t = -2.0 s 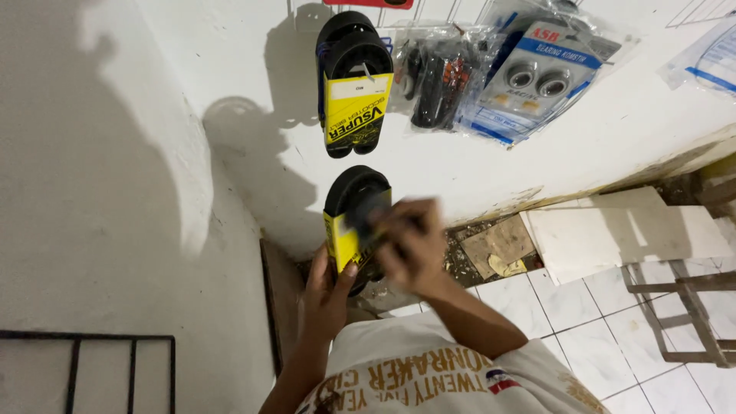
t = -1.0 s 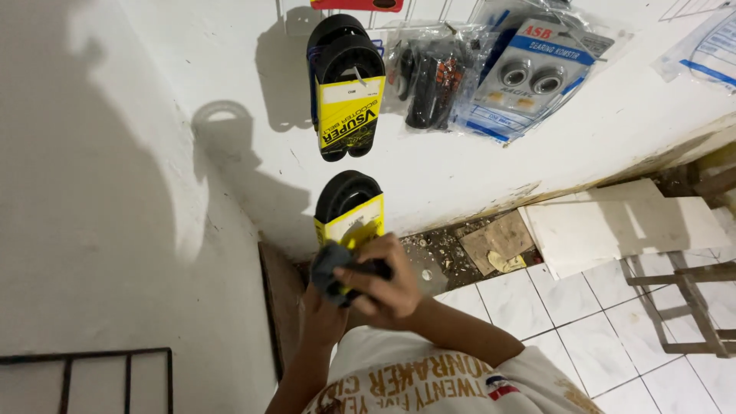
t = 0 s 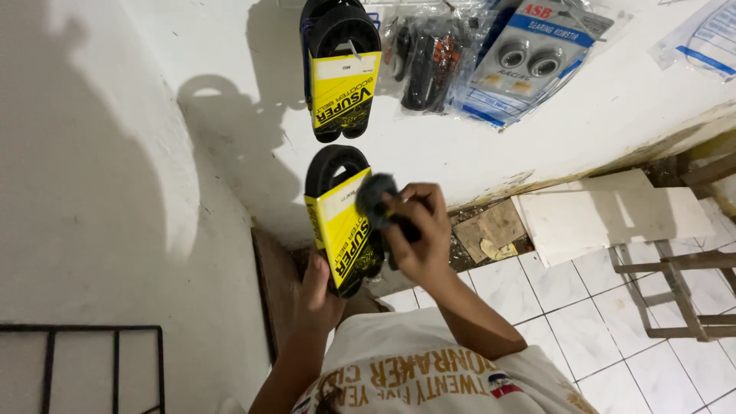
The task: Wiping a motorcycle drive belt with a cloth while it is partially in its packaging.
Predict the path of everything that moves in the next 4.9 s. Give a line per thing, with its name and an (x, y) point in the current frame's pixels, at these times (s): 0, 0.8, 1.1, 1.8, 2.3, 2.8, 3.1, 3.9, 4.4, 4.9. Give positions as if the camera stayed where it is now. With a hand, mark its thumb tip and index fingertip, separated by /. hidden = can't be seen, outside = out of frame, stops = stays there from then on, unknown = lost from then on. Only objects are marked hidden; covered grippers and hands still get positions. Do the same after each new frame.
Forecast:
black drive belt in yellow sleeve: (343, 222) (317, 212) (317, 217) (309, 217) (304, 210) (308, 209) (309, 211) (351, 246) (352, 266) (394, 312)
dark grey wiping cloth: (382, 207) (355, 253) (373, 226) (374, 234) (362, 257) (344, 293) (397, 217) (390, 223) (401, 238) (379, 252)
left hand: (312, 256)/(340, 231) (293, 255)/(323, 221) (290, 260)/(322, 223) (283, 258)/(320, 223) (290, 255)/(323, 226) (285, 255)/(324, 224) (285, 252)/(320, 218) (342, 261)/(344, 234) (340, 279)/(331, 233) (371, 322)/(379, 296)
right hand: (387, 230)/(381, 215) (369, 265)/(357, 243) (384, 254)/(368, 233) (392, 263)/(372, 244) (376, 272)/(360, 250) (369, 291)/(354, 281) (412, 244)/(395, 225) (404, 250)/(392, 228) (418, 261)/(406, 228) (389, 254)/(365, 238)

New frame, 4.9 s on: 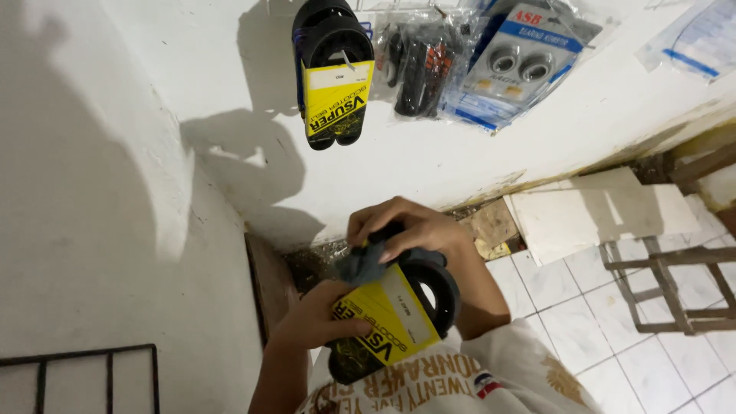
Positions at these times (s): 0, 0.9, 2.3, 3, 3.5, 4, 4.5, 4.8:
black drive belt in yellow sleeve: (389, 319) (318, 234) (346, 257) (353, 265) (391, 313) (362, 267) (297, 231) (347, 253)
dark grey wiping cloth: (374, 260) (345, 291) (387, 215) (402, 224) (389, 256) (418, 216) (346, 305) (385, 205)
left hand: (366, 330)/(373, 303) (317, 257)/(315, 229) (333, 264)/(327, 232) (339, 277)/(328, 233) (370, 320)/(375, 286) (351, 279)/(342, 235) (312, 247)/(309, 223) (328, 258)/(328, 231)
right hand: (383, 261)/(360, 246) (376, 303)/(365, 280) (392, 239)/(390, 213) (411, 227)/(409, 199) (394, 253)/(368, 246) (429, 224)/(419, 195) (357, 314)/(354, 296) (393, 228)/(389, 202)

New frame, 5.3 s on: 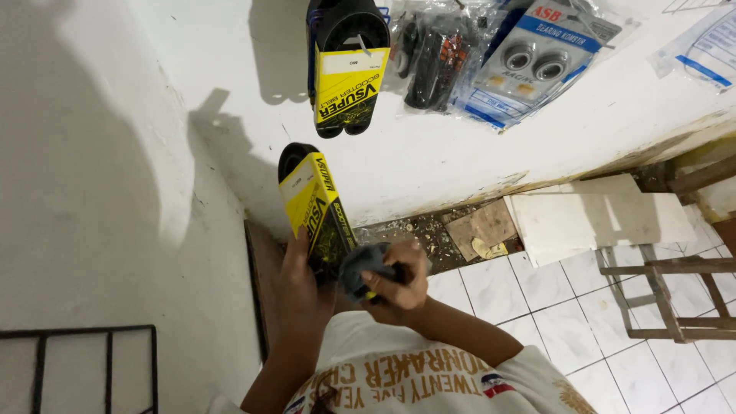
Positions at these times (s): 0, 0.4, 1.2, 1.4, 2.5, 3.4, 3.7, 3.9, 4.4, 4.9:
black drive belt in yellow sleeve: (315, 213) (307, 216) (377, 260) (389, 277) (286, 208) (283, 219) (295, 224) (302, 226) (302, 229) (305, 211)
dark grey wiping cloth: (367, 270) (360, 266) (408, 186) (403, 193) (354, 278) (371, 260) (379, 251) (386, 239) (393, 236) (364, 264)
left hand: (297, 234)/(319, 222) (300, 234)/(307, 214) (360, 276)/(360, 241) (366, 287)/(370, 250) (283, 227)/(280, 199) (307, 241)/(293, 215) (313, 245)/(308, 224) (321, 248)/(311, 224) (326, 252)/(311, 227) (312, 234)/(317, 217)
right hand: (355, 290)/(367, 280) (357, 274)/(362, 273) (412, 176)/(401, 156) (407, 185)/(386, 171) (362, 281)/(355, 258) (376, 267)/(375, 251) (389, 248)/(395, 236) (395, 240)/(399, 221) (399, 238)/(403, 221) (373, 260)/(384, 252)

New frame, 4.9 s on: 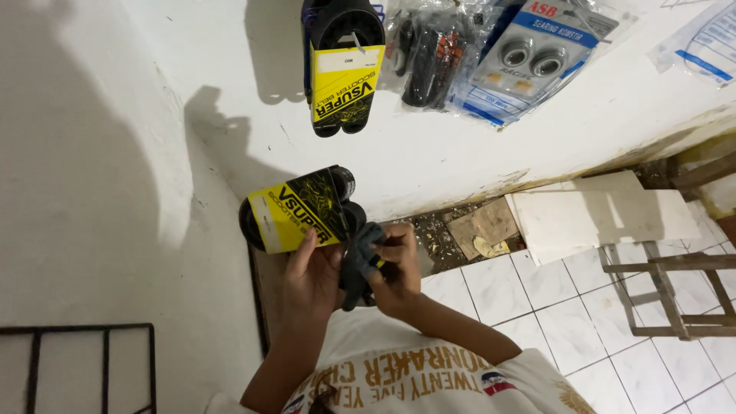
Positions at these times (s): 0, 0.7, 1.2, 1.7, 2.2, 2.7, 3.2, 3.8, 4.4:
black drive belt in yellow sleeve: (301, 210) (395, 281) (338, 226) (343, 235) (358, 244) (370, 280) (391, 311) (379, 298) (368, 278)
dark grey wiping cloth: (361, 262) (372, 221) (377, 257) (369, 244) (409, 207) (422, 223) (388, 252) (430, 239) (383, 245)
left hand: (309, 233)/(314, 216) (389, 304)/(397, 277) (311, 239)/(330, 222) (318, 238)/(335, 229) (333, 248)/(331, 219) (341, 270)/(343, 236) (361, 296)/(370, 280) (345, 283)/(348, 252) (356, 280)/(321, 217)
right hand: (371, 258)/(381, 250) (394, 239)/(387, 211) (383, 273)/(386, 255) (376, 264)/(376, 248) (412, 222)/(417, 195) (429, 216)/(420, 190) (389, 245)/(366, 242) (433, 235)/(422, 213) (394, 282)/(367, 234)

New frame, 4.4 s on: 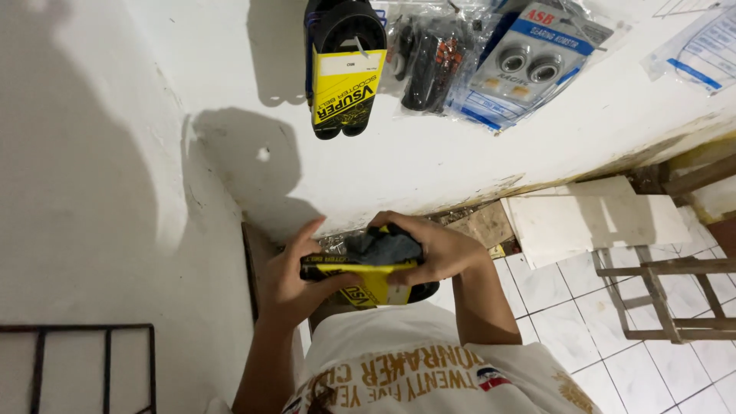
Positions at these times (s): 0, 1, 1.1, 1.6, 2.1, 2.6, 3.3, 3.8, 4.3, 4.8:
black drive belt in yellow sleeve: (368, 278) (334, 248) (319, 245) (341, 252) (357, 260) (353, 260) (355, 268) (375, 286) stops
dark grey wiping cloth: (383, 246) (350, 247) (334, 307) (402, 240) (409, 248) (400, 244) (390, 225) (372, 239) (384, 235) (383, 241)
left hand: (356, 281)/(323, 218) (316, 234)/(321, 218) (303, 229)/(315, 217) (327, 246)/(311, 215) (352, 264)/(332, 224) (344, 261)/(323, 225) (349, 267)/(330, 240) (368, 283)/(353, 251) (368, 283)/(348, 257) (372, 288)/(350, 257)
right hand: (394, 283)/(368, 235) (353, 274)/(347, 254) (336, 302)/(335, 292) (419, 258)/(402, 226) (421, 260)/(404, 231) (411, 263)/(394, 230) (408, 248)/(386, 216) (391, 254)/(371, 227) (400, 250)/(384, 229) (399, 255)/(376, 233)

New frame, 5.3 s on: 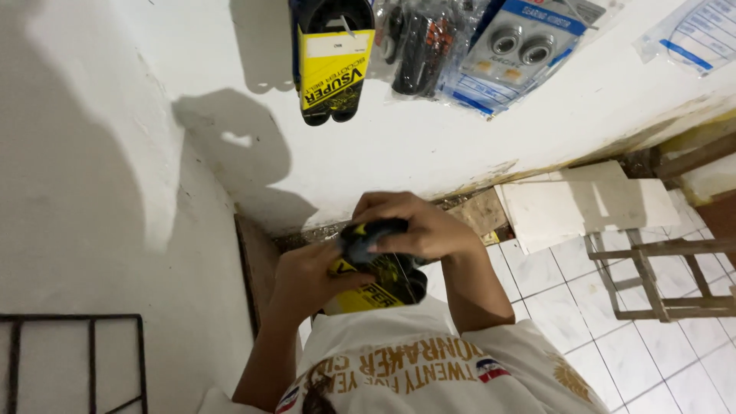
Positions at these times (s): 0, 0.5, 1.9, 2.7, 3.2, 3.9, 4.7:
black drive belt in yellow sleeve: (374, 278) (345, 255) (325, 233) (337, 246) (335, 251) (307, 240) (332, 233)
dark grey wiping cloth: (367, 240) (376, 210) (338, 278) (350, 239) (350, 234) (323, 293) (350, 197)
left hand: (368, 279)/(350, 245) (334, 252)/(317, 234) (303, 221)/(331, 224) (308, 215)/(336, 228) (312, 219)/(341, 227) (298, 221)/(326, 225) (293, 239)/(328, 225)
right hand: (376, 248)/(355, 228) (394, 234)/(372, 199) (340, 308)/(341, 282) (354, 277)/(349, 246) (356, 266)/(353, 239) (342, 317)/(331, 297) (352, 232)/(350, 198)

